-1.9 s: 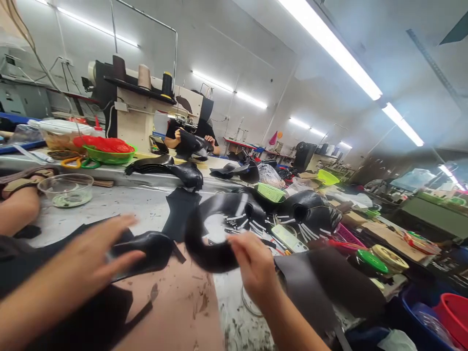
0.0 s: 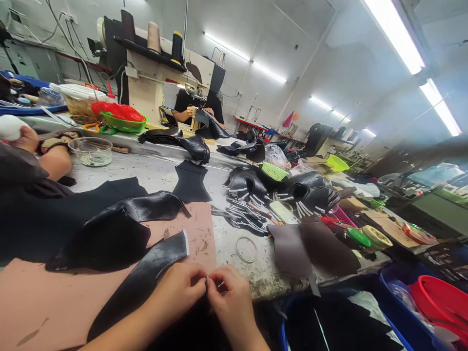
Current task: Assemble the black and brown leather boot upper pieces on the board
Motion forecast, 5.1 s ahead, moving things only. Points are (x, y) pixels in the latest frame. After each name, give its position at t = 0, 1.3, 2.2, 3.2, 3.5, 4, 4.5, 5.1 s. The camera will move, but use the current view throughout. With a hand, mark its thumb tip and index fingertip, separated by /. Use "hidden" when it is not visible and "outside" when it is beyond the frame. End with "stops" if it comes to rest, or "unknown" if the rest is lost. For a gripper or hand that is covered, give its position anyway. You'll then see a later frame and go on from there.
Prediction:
black leather boot shaft piece with brown backing and fabric collar: (101, 229) (101, 229) (101, 229) (101, 229) (101, 229) (127, 207) (188, 254) (187, 247)
U-shaped black leather vamp with brown backing: (146, 297) (148, 305) (132, 303) (116, 303) (1, 321) outside (25, 288) (58, 280)
left hand: (205, 280)/(205, 291) (176, 253)/(183, 233) (173, 250)/(168, 265) (160, 248)/(157, 265) (99, 252)/(99, 270) (139, 229)/(144, 240) unknown
right hand: (213, 279)/(207, 286) (198, 249)/(199, 243) (183, 248)/(178, 255) (188, 260)/(186, 268) (192, 287)/(191, 300) (172, 196)/(176, 195) (209, 280)/(203, 283) (186, 276)/(191, 263)

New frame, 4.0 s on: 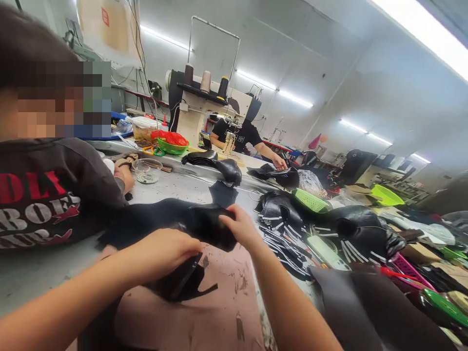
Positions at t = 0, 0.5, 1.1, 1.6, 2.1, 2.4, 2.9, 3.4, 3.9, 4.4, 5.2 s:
black leather boot shaft piece with brown backing and fabric collar: (190, 229) (245, 290) (238, 279) (226, 295) (221, 293) (222, 291) (220, 288) (223, 288) (224, 288) (217, 275) (210, 277)
U-shaped black leather vamp with brown backing: (110, 317) (122, 306) (132, 297) (137, 299) (137, 299) (138, 300) (139, 298) (141, 300) (141, 302) (133, 329) (130, 330)
right hand: (221, 219)/(224, 218) (264, 328)/(254, 328) (234, 313)/(235, 297) (219, 340)/(225, 315) (220, 340)/(224, 311) (220, 339)/(220, 315) (220, 332)/(220, 306) (219, 333)/(217, 304) outside (186, 243)/(174, 237) (218, 260)/(215, 246)

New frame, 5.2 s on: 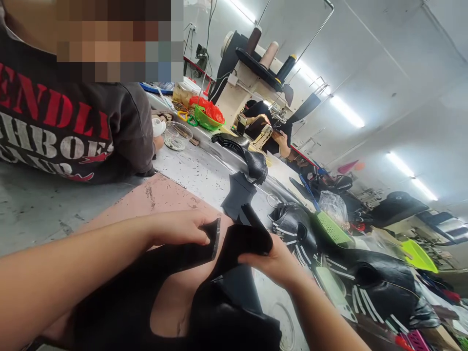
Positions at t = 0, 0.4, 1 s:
left hand: (205, 247)/(218, 246) (202, 244)/(222, 238) (205, 244)/(226, 237)
right hand: (235, 259)/(233, 241) (221, 260)/(226, 227) (218, 256)/(228, 226)

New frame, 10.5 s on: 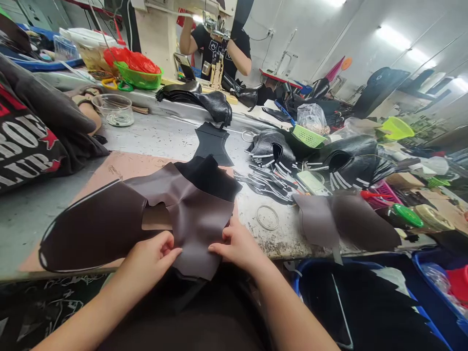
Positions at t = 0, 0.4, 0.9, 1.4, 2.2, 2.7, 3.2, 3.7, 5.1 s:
black leather boot shaft piece with brown backing and fabric collar: (192, 210) (190, 209) (191, 209) (190, 210) (187, 198) (187, 198) (187, 196) (185, 198) (183, 196)
U-shaped black leather vamp with brown backing: (95, 229) (95, 231) (98, 230) (111, 221) (119, 218) (130, 215) (141, 206) (140, 214) (143, 202)
left hand: (181, 248)/(168, 255) (180, 248)/(167, 255) (179, 250)/(165, 256) (176, 251)/(179, 253) (179, 283)/(205, 269) (204, 243)/(223, 228) (210, 243)/(222, 230) (212, 245)/(215, 225) (222, 250)/(223, 227)
right hand: (210, 249)/(225, 249) (207, 254)/(223, 253) (208, 254)/(223, 255) (209, 254)/(216, 250) (222, 218)/(229, 213) (224, 213)/(227, 212) (233, 206)/(234, 202) (215, 225)/(206, 208) (223, 215)/(226, 213)

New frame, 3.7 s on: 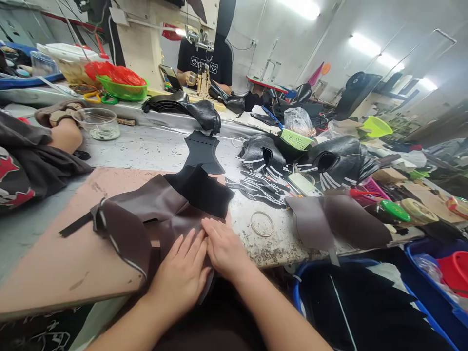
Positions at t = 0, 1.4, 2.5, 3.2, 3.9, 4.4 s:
U-shaped black leather vamp with brown backing: (126, 234) (130, 220) (127, 232) (132, 213) (133, 228) (129, 228)
left hand: (206, 261)/(209, 238) (217, 264)/(217, 239) (205, 252)/(208, 241) (202, 266)/(201, 259) (205, 231)/(213, 229) (206, 228)/(211, 232)
right hand: (209, 238)/(199, 221) (217, 226)/(219, 225) (212, 239)/(205, 221) (225, 227)/(222, 222) (229, 230)/(215, 224) (229, 230)/(217, 223)

